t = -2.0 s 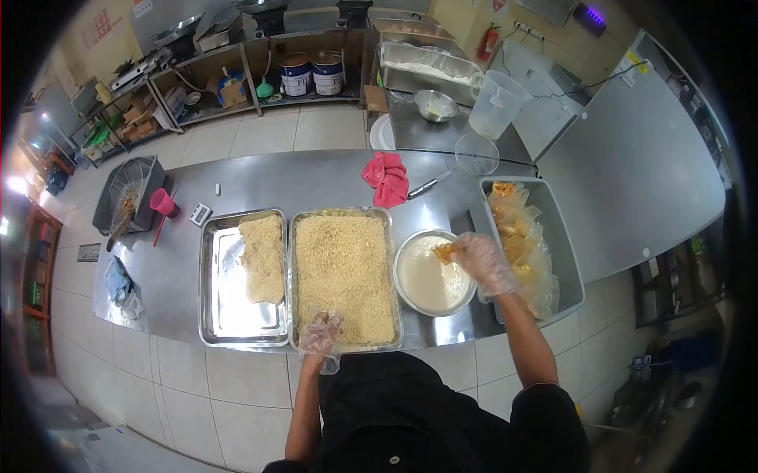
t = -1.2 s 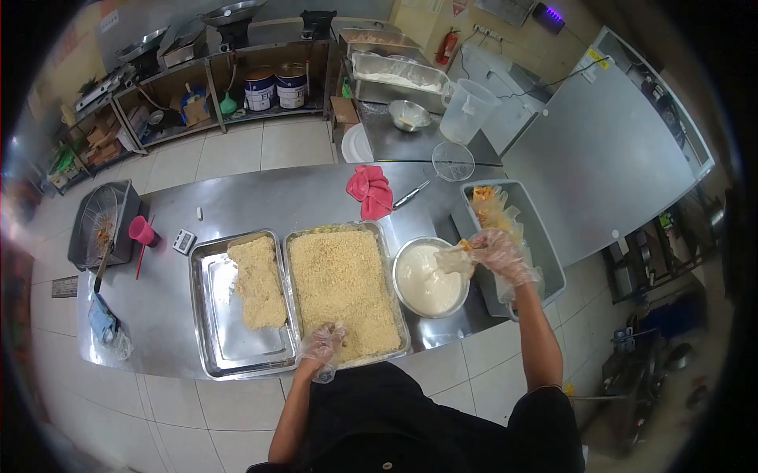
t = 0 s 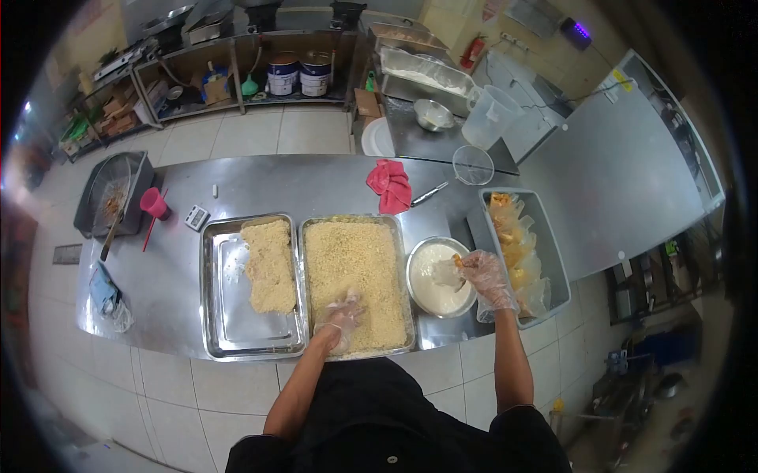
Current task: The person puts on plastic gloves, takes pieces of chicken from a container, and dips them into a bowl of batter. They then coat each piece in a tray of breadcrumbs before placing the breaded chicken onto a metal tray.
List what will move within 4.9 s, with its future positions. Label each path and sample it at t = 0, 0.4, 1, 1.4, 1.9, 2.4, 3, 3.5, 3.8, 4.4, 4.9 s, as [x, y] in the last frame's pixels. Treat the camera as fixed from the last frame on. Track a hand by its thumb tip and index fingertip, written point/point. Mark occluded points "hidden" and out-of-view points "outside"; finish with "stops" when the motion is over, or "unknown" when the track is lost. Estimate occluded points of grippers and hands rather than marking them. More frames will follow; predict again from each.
chicken fillet piece: [448, 271] [401, 251] [349, 283] [352, 282] [355, 287] hidden hidden hidden hidden hidden hidden
left hand: [351, 298]/[350, 287] [329, 291]/[319, 281] [352, 328]/[338, 314] [344, 284]/[341, 265] [340, 299]/[333, 277] [337, 309]/[326, 285] [344, 320]/[336, 296] [353, 322]/[333, 296] [356, 328]/[345, 305] [339, 296]/[321, 272] [344, 323]/[331, 300]
right hand: [462, 265]/[466, 259] [417, 255]/[421, 247] [366, 325]/[372, 307] [364, 293]/[364, 262] [374, 295]/[364, 274] [337, 272]/[337, 269] [362, 275]/[363, 267] [364, 286]/[364, 269] [368, 320]/[371, 298] [356, 276]/[352, 269] [353, 263]/[358, 258]

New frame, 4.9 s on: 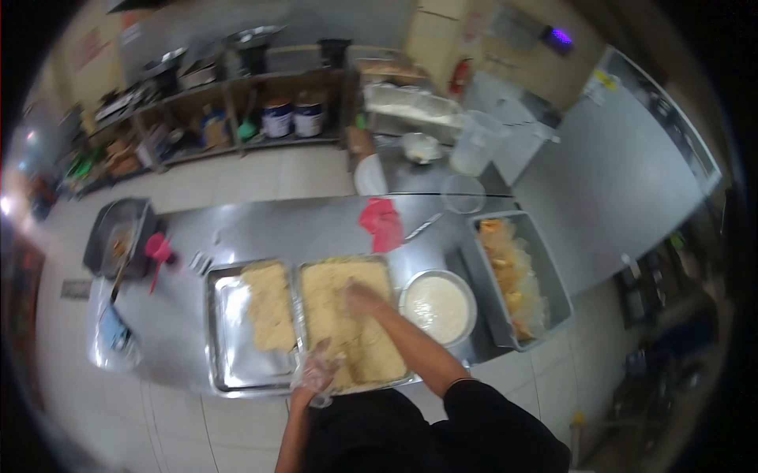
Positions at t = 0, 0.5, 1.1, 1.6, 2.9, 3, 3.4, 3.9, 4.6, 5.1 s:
chicken fillet piece: hidden [360, 314] [286, 343] [282, 356] [285, 364] [285, 363] [277, 351] [283, 348] [281, 356] [279, 336]
left hand: [340, 359]/[327, 338] [335, 364]/[323, 346] [275, 376]/[266, 359] [272, 358]/[249, 344] [274, 365]/[269, 353] [272, 361]/[267, 349] [262, 335]/[250, 322] [265, 329]/[246, 318] [268, 360]/[259, 351] [255, 327]/[241, 312]
right hand: [350, 301]/[354, 296] [354, 312]/[360, 297] [275, 341]/[282, 335] [336, 330]/[346, 330] [327, 356]/[334, 356] [318, 357]/[326, 357] [279, 332]/[280, 327] [282, 321]/[283, 316] [278, 347]/[284, 341] [278, 323]/[283, 307]

